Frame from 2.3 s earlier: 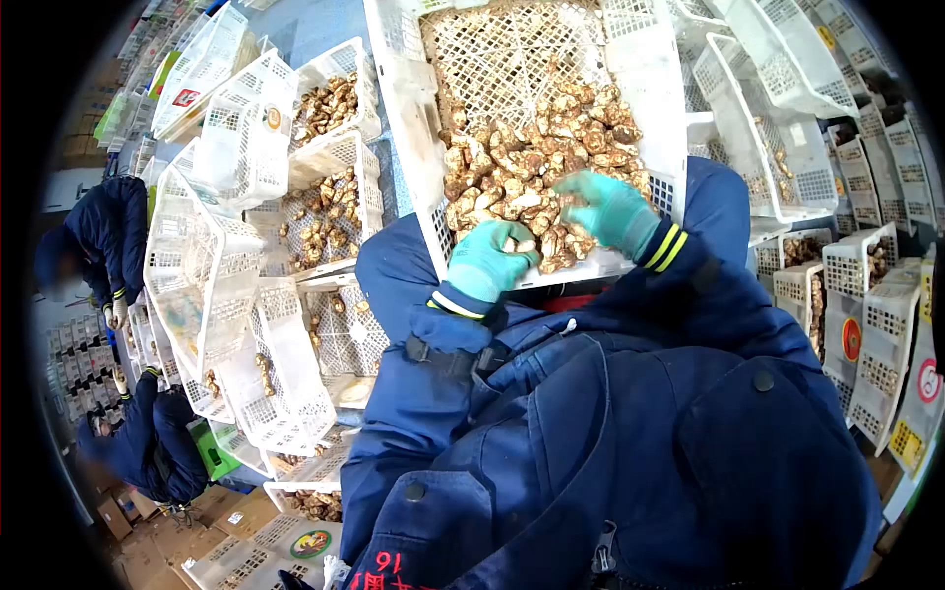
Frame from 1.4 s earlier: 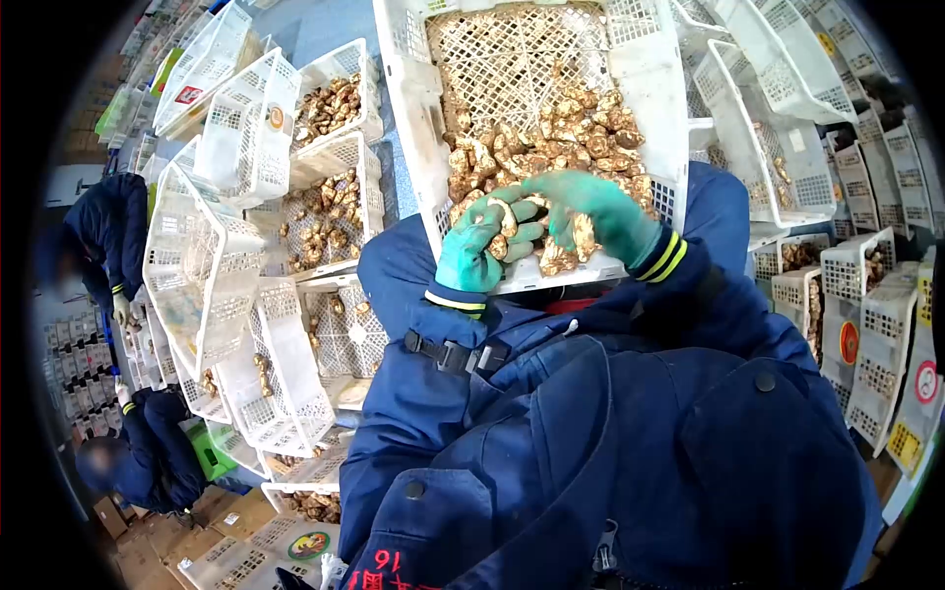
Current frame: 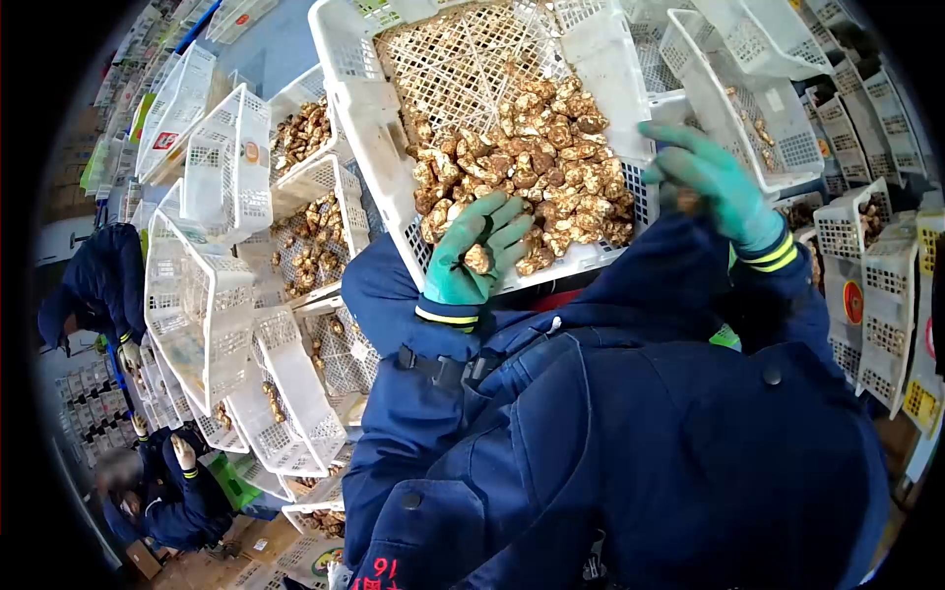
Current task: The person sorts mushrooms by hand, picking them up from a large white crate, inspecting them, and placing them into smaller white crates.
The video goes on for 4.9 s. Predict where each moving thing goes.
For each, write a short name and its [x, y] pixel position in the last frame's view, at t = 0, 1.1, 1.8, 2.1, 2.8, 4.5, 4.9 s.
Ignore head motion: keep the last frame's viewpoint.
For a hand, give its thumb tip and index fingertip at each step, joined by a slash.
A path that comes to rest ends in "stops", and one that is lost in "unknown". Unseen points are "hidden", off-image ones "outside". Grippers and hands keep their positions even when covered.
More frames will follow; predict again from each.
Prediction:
brown and white mushroom: [478, 260] [456, 240] [460, 245] [465, 247] [458, 246] hidden hidden
long pale mushroom: hidden [495, 239] [493, 224] [498, 224] [495, 220] [426, 242] [366, 241]
white-stemmed mushroom: hidden [566, 178] [515, 197] [518, 196] [531, 198] [390, 214] [355, 213]
left hand: [475, 219]/[498, 195] [480, 236]/[477, 188] [498, 237]/[478, 184] [503, 242]/[484, 193] [491, 232]/[488, 213] [383, 225]/[423, 188] [319, 238]/[347, 196]
right hand: [667, 186]/[645, 150] [564, 191]/[564, 172] [544, 210]/[535, 208] [545, 204]/[533, 204] [553, 179]/[511, 188] [409, 206]/[393, 196] [580, 128]/[569, 127]

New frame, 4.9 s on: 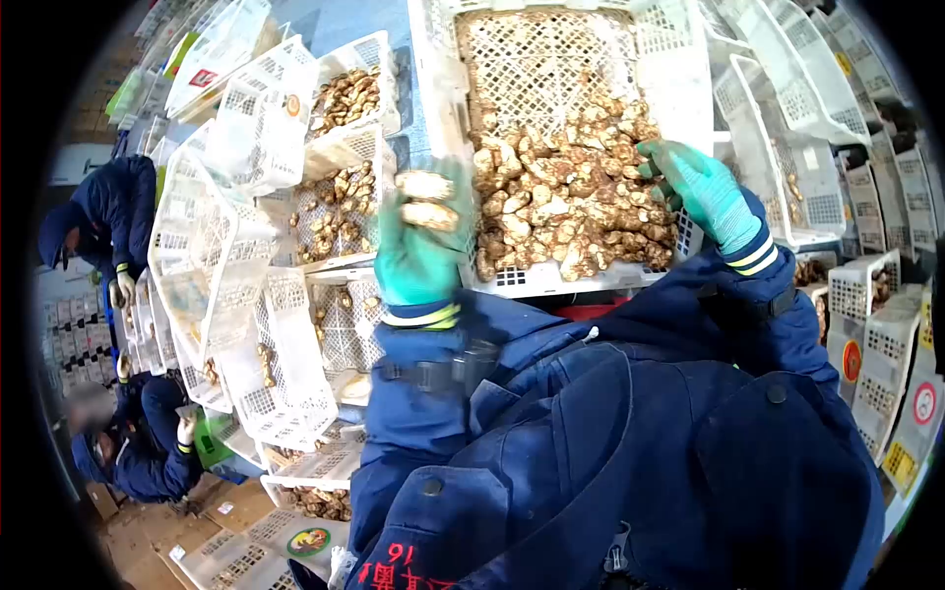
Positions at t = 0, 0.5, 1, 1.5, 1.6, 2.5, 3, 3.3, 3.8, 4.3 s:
handful of mushrooms: hidden hidden hidden [500, 250] [501, 252] [520, 260] [531, 264] [534, 260] [533, 270] [522, 271]
small pale mushroom: hidden hidden hidden [523, 149] [547, 167] hidden hidden hidden hidden hidden
small white-stemmed mushroom: hidden hidden hidden hidden hidden hidden [785, 240] [794, 218] hidden hidden
left hand: [381, 201]/[417, 165] [378, 219]/[400, 186] [538, 223]/[545, 194] [492, 210]/[518, 218] [486, 208]/[515, 208] [490, 214]/[504, 203] [535, 223]/[556, 224] [537, 226]/[553, 226] [542, 228]/[560, 228] [534, 226]/[554, 231]
right hand: [657, 154]/[642, 150] [581, 172]/[562, 144] [540, 182]/[529, 163] [544, 147]/[528, 139] [560, 158]/[538, 159] [596, 200]/[581, 182] [797, 228]/[783, 226] [808, 209]/[796, 204] [797, 137]/[777, 120] [531, 144]/[531, 127]

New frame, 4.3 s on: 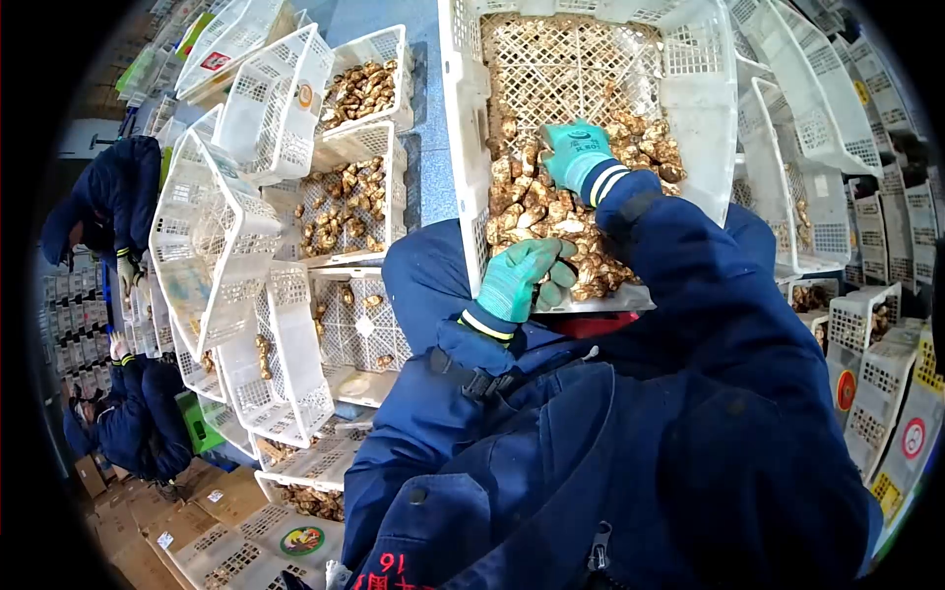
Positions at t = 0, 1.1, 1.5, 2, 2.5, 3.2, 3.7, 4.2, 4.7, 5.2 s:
handful of mushrooms: [534, 291] [538, 284] [541, 285] [546, 281] [539, 285] [543, 283] [543, 282] [539, 281] [535, 268] [539, 272]
small brown mushroom: hidden hidden hidden hidden [628, 131] [724, 193] hidden hidden hidden hidden
white-stemmed mushroom: hidden hidden hidden hidden hidden hidden hidden [633, 144] [588, 168] [569, 222]
left hand: [550, 247]/[569, 251] [549, 241]/[568, 249] [554, 245]/[574, 250] [552, 245]/[571, 249] [553, 243]/[570, 251] [553, 245]/[570, 249] [553, 240]/[572, 248] [547, 236]/[570, 246] [524, 224]/[562, 225] [525, 228]/[564, 240]
right hand: [550, 157]/[551, 139] [596, 149]/[583, 125] [751, 172]/[745, 157] [646, 125]/[643, 101] [627, 145]/[623, 125] [725, 182]/[711, 148] [665, 121]/[655, 108] [650, 157]/[646, 145] [596, 176]/[578, 158] [584, 235]/[551, 189]

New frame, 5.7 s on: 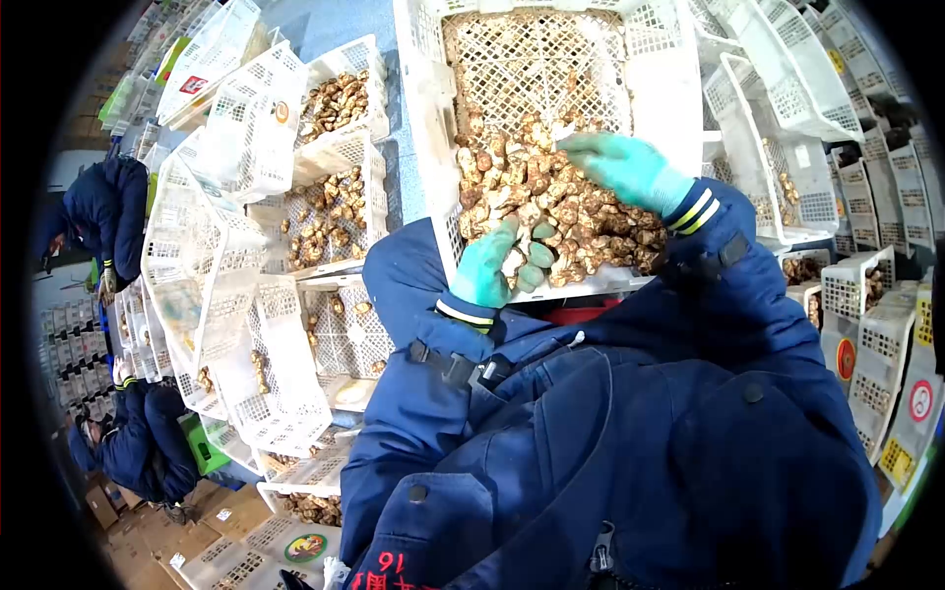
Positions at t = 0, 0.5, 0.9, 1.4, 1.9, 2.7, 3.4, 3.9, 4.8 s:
handful of mushrooms: [515, 257] [500, 246] [516, 255] [521, 255] [511, 269] [510, 264] [520, 273] [514, 261] [491, 257]
thick brown-capped mushroom: hidden hidden hidden hidden hidden [536, 123] [573, 140] hidden hidden
left hand: [507, 225]/[541, 230] [478, 210]/[526, 203] [502, 230]/[531, 214] [508, 224]/[546, 209] [505, 229]/[527, 253] [515, 236]/[535, 212] [536, 247]/[549, 226] [487, 223]/[529, 218] [451, 224]/[494, 202]
right hand: [583, 161]/[569, 143] [564, 166]/[562, 152] [514, 218]/[502, 201] [583, 125]/[574, 107] [566, 142]/[582, 135] [540, 135]/[539, 105] [579, 158]/[547, 128] [536, 186]/[522, 159] [495, 228]/[486, 213]

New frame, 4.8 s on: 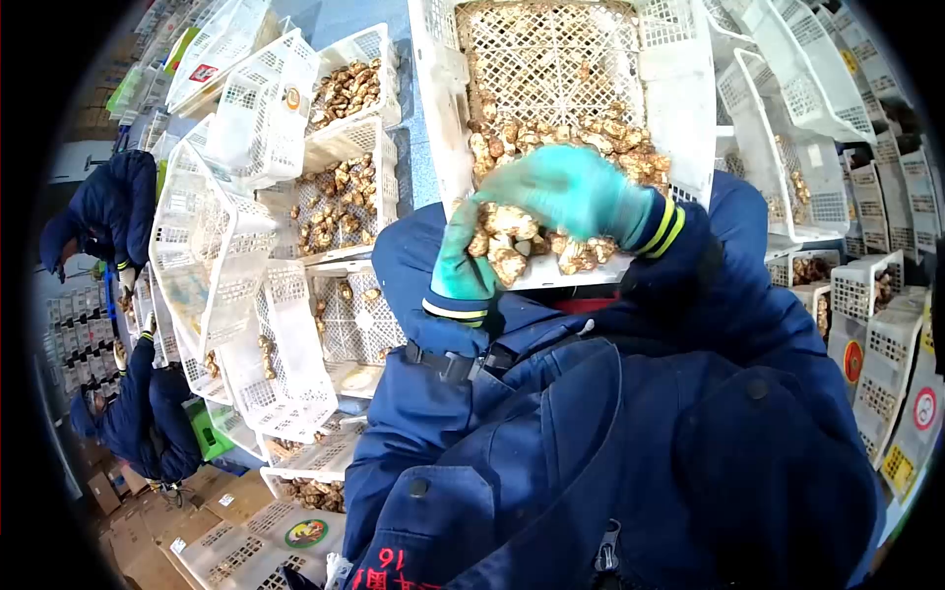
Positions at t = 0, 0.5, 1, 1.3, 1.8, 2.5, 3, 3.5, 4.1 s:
handful of mushrooms: [502, 240] [490, 236] [510, 241] [503, 241] [511, 248] [517, 254] [496, 252] [303, 330] [486, 253]
left hand: [463, 206]/[506, 185] [458, 221]/[480, 187] [482, 209]/[513, 201] [472, 209]/[502, 197] [489, 216]/[517, 199] [506, 225]/[527, 198] [473, 233]/[504, 202] [274, 342]/[295, 277] [452, 209]/[476, 147]
right hand: [506, 210]/[497, 196] [547, 201]/[551, 181] [571, 195]/[569, 188] [583, 283]/[590, 254] [583, 263]/[584, 246] [595, 140]/[599, 135] [606, 129]/[618, 122] [526, 145]/[515, 119] [492, 198]/[467, 171]

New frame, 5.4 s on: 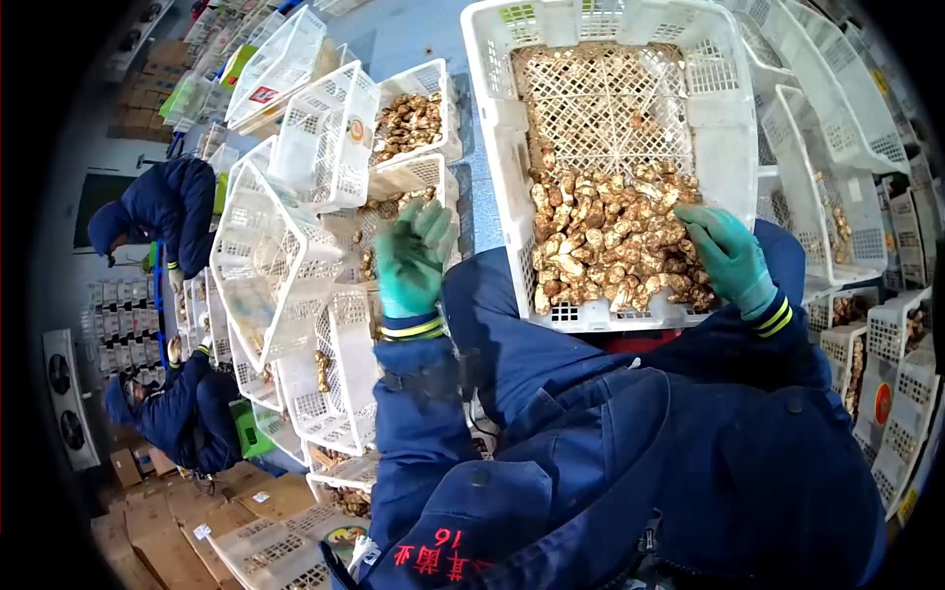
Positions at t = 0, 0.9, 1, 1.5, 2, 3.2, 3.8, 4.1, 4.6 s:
small pale mushroom: hidden hidden hidden hidden [657, 215] [589, 275] [583, 290] [583, 291] [580, 284]
small brown-capped mushroom: hidden hidden hidden hidden hidden [597, 240] [564, 294] stops
left hand: [376, 228]/[417, 202] [585, 252]/[617, 258] [589, 250]/[617, 255] [588, 258]/[615, 262] [586, 255]/[615, 250] [560, 240]/[607, 242] [562, 258]/[585, 251] [565, 261]/[599, 249] [558, 257]/[585, 245]
right hand: [696, 228]/[685, 211] [612, 186]/[609, 148] [599, 200]/[597, 168] [628, 206]/[623, 196] [663, 209]/[647, 175] [609, 252]/[594, 218] [636, 202]/[631, 192] [612, 200]/[612, 190] [603, 183]/[604, 171]

